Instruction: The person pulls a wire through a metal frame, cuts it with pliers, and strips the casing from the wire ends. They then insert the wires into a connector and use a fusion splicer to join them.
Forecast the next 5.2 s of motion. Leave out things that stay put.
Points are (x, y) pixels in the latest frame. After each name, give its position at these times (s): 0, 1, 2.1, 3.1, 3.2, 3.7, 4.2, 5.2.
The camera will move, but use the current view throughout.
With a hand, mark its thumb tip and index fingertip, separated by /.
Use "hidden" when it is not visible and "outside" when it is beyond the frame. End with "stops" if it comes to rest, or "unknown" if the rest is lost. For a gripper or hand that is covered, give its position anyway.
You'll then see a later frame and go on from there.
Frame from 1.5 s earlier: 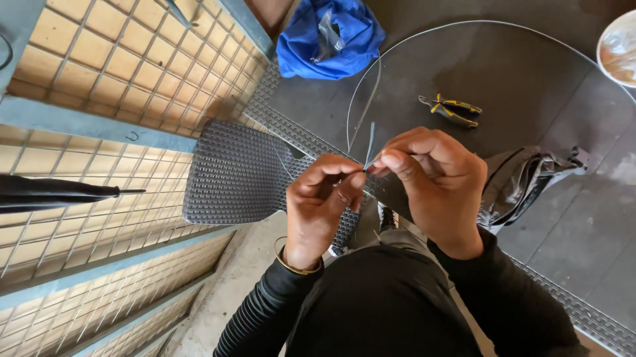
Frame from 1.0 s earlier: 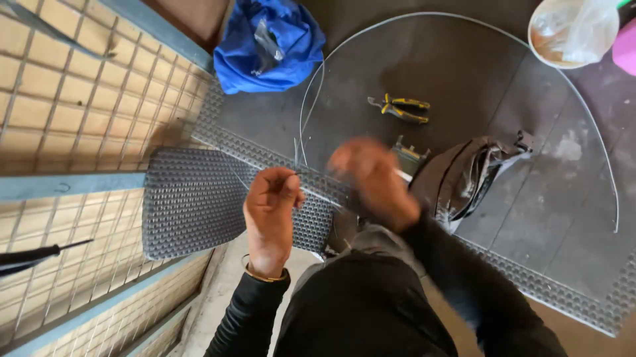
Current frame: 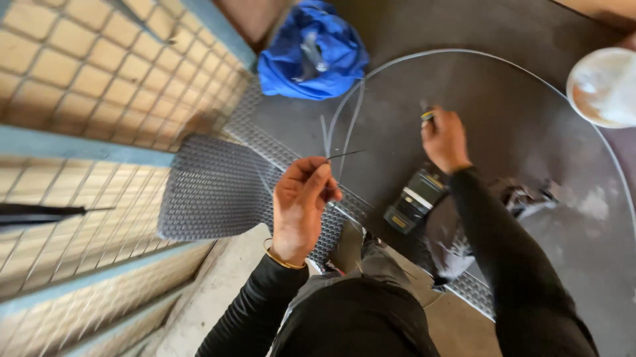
thin fiber optic cable: (327, 160) (295, 194) (307, 195) (310, 198) (309, 197) (315, 191) (321, 194) (311, 190)
yellow and black pliers: (427, 116) (356, 216) (394, 201) (364, 217) (364, 217) (366, 212) (369, 216) (360, 128)
left hand: (321, 167)/(325, 160) (289, 215)/(287, 200) (303, 208)/(301, 191) (308, 216)/(300, 205) (310, 216)/(303, 207) (311, 214)/(306, 202) (321, 208)/(313, 202) (306, 207)/(307, 195)
right hand: (420, 131)/(425, 118) (334, 239)/(351, 228) (362, 222)/(369, 203) (342, 238)/(369, 237) (341, 237)/(369, 236) (344, 233)/(378, 238) (346, 234)/(373, 238) (324, 185)/(343, 166)

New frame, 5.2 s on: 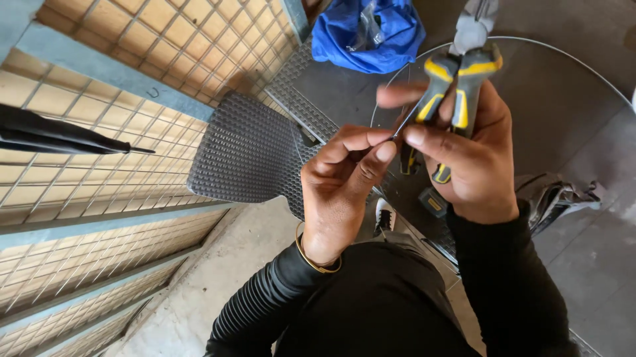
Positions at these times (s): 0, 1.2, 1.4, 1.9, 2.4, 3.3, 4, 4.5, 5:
thin fiber optic cable: (395, 137) (383, 153) (384, 157) (386, 159) (392, 160) hidden (488, 205) (503, 198) (512, 200)
yellow and black pliers: (459, 79) (432, 153) (431, 156) (432, 159) (436, 161) (478, 190) (594, 292) (610, 312) (610, 312)
grey waist bag: (547, 200) (547, 200) (547, 200) (547, 200) (547, 200) (547, 200) (547, 200) outside outside
left hand: (386, 153)/(389, 142) (377, 164)/(372, 144) (377, 167)/(375, 149) (381, 171)/(381, 154) (387, 172)/(386, 162) (399, 186)/(406, 183) (511, 219)/(501, 220) (505, 204)/(515, 199) (521, 210)/(526, 207)
right hand: (415, 129)/(440, 111) (453, 169)/(476, 168) (449, 161)/(473, 166) (448, 167)/(477, 174) (447, 170)/(468, 175) (469, 211)/(476, 202) (555, 287)/(577, 301) (555, 259)/(569, 254) (562, 230)/(585, 226)

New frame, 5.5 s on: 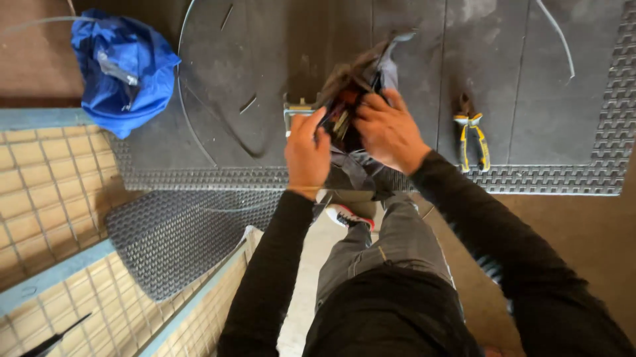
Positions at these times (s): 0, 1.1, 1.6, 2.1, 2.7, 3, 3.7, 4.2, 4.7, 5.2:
thin fiber optic cable: (316, 134) (306, 145) (180, 260) outside (284, 172) (273, 168) (227, 153) (221, 127) (220, 107) (253, 118)
grey waist bag: (356, 109) (356, 123) (358, 109) stops
small clear plastic packet: hidden (360, 135) (363, 141) (365, 137) (307, 179) (293, 187) (248, 174) (244, 149) (249, 144) (252, 117)
green fiber connector: hidden hidden (356, 149) (360, 140) (303, 193) hidden hidden hidden (265, 117) (248, 100)
left hand: (325, 131)/(324, 111) (314, 142)/(317, 135) (49, 283)/(58, 136) unknown
right hand: (358, 131)/(352, 122) (373, 140)/(366, 136) (367, 142)/(369, 138) (371, 142)/(374, 142) (320, 166)/(319, 166) (302, 152)/(303, 154) (251, 147)/(257, 154) (281, 139)/(287, 143) (260, 101)/(248, 109) (297, 108)/(293, 95)

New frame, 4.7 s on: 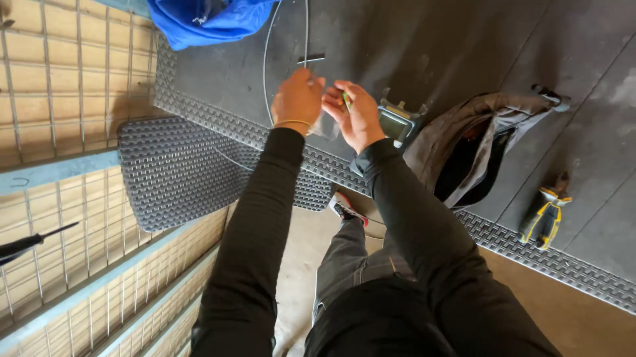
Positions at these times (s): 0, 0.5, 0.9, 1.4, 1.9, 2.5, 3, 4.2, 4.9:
thin fiber optic cable: (306, 67) (346, 101) (344, 149) (356, 155) (350, 149) (322, 89) (354, 149) (349, 156) (341, 160)
grey waist bag: (472, 147) (472, 147) (471, 149) (462, 161) (457, 166) (449, 156) (455, 157) (459, 140) (446, 156)
small clear plastic packet: (320, 121) (339, 97) stops
green fiber connector: (346, 98) (352, 80) stops
orange fiber cleaver: hidden hidden hidden (454, 137) (462, 124) (453, 130) (457, 147) (399, 26) (399, 26)
left hand: (321, 81)/(314, 80) (366, 93)/(365, 97) (424, 144)/(443, 135) (434, 134)/(448, 106) (435, 140)/(451, 124) (426, 135)/(435, 109) (434, 159)/(436, 116) (418, 127)/(416, 122) (421, 133)/(413, 127)
right hand: (347, 78)/(329, 80) (418, 122)/(420, 107) (473, 163)/(485, 140) (455, 142)/(482, 119) (454, 133)/(479, 112) (439, 149)/(466, 115) (447, 168)/(471, 130) (442, 135)/(440, 133) (452, 133)/(447, 128)

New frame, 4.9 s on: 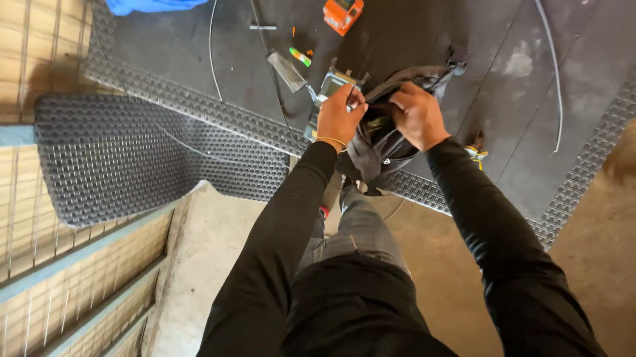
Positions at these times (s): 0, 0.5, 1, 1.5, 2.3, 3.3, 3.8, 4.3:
thin fiber optic cable: (293, 134) (286, 132) (245, 184) (180, 168) hidden (152, 269) (158, 289) (163, 294)
orange plastic fiber stripper: hidden (382, 115) (278, 208) (208, 166) outside (60, 256) (51, 297) (40, 320)
left hand: (367, 103)/(359, 99) (363, 115)/(356, 109) (266, 189)/(278, 188) (218, 184)/(233, 175) outside (56, 269)/(64, 249) (9, 321)/(23, 283) (5, 349)/(28, 312)
right hand: (394, 104)/(390, 100) (385, 127)/(387, 120) (279, 214)/(267, 203) (235, 189)/(220, 163) outside (169, 277)/(156, 261) (167, 298)/(172, 290) (172, 301)/(175, 294)

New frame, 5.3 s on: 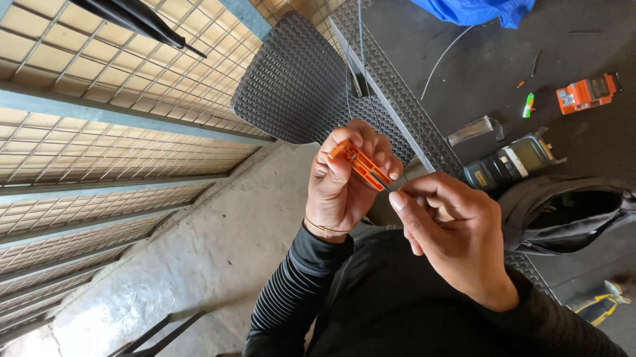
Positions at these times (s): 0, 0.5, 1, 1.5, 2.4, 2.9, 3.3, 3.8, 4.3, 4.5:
thin fiber optic cable: (388, 189) (384, 187) (392, 178) (414, 196) (461, 191) (522, 192) (558, 225) (559, 226) (580, 186) (575, 166)
orange plastic fiber stripper: (361, 165) (370, 175) (380, 164) (354, 135) (403, 159) (451, 89) (504, 104) (507, 113) (511, 126) (486, 144)
tiny orange connector cap: (534, 109) (534, 109) (534, 109) (534, 109) (534, 109) (534, 109) (534, 109) (544, 123) (561, 144) (554, 152)
left hand: (335, 167)/(356, 153) (348, 182)/(367, 169) (368, 162)/(380, 157) (334, 129)/(352, 127) (415, 151)/(419, 148) (473, 92)/(469, 97) (512, 106)/(509, 106) (518, 132)/(513, 126) (543, 140)/(536, 138) (516, 154)/(525, 150)
right hand: (398, 200)/(397, 200) (393, 192)/(389, 193) (398, 185)/(399, 187) (416, 203)/(416, 196) (478, 189)/(461, 200) (524, 199)/(507, 207) (561, 233)/(551, 232) (564, 234)/(555, 233) (582, 192)/(572, 190) (576, 172)/(572, 169)

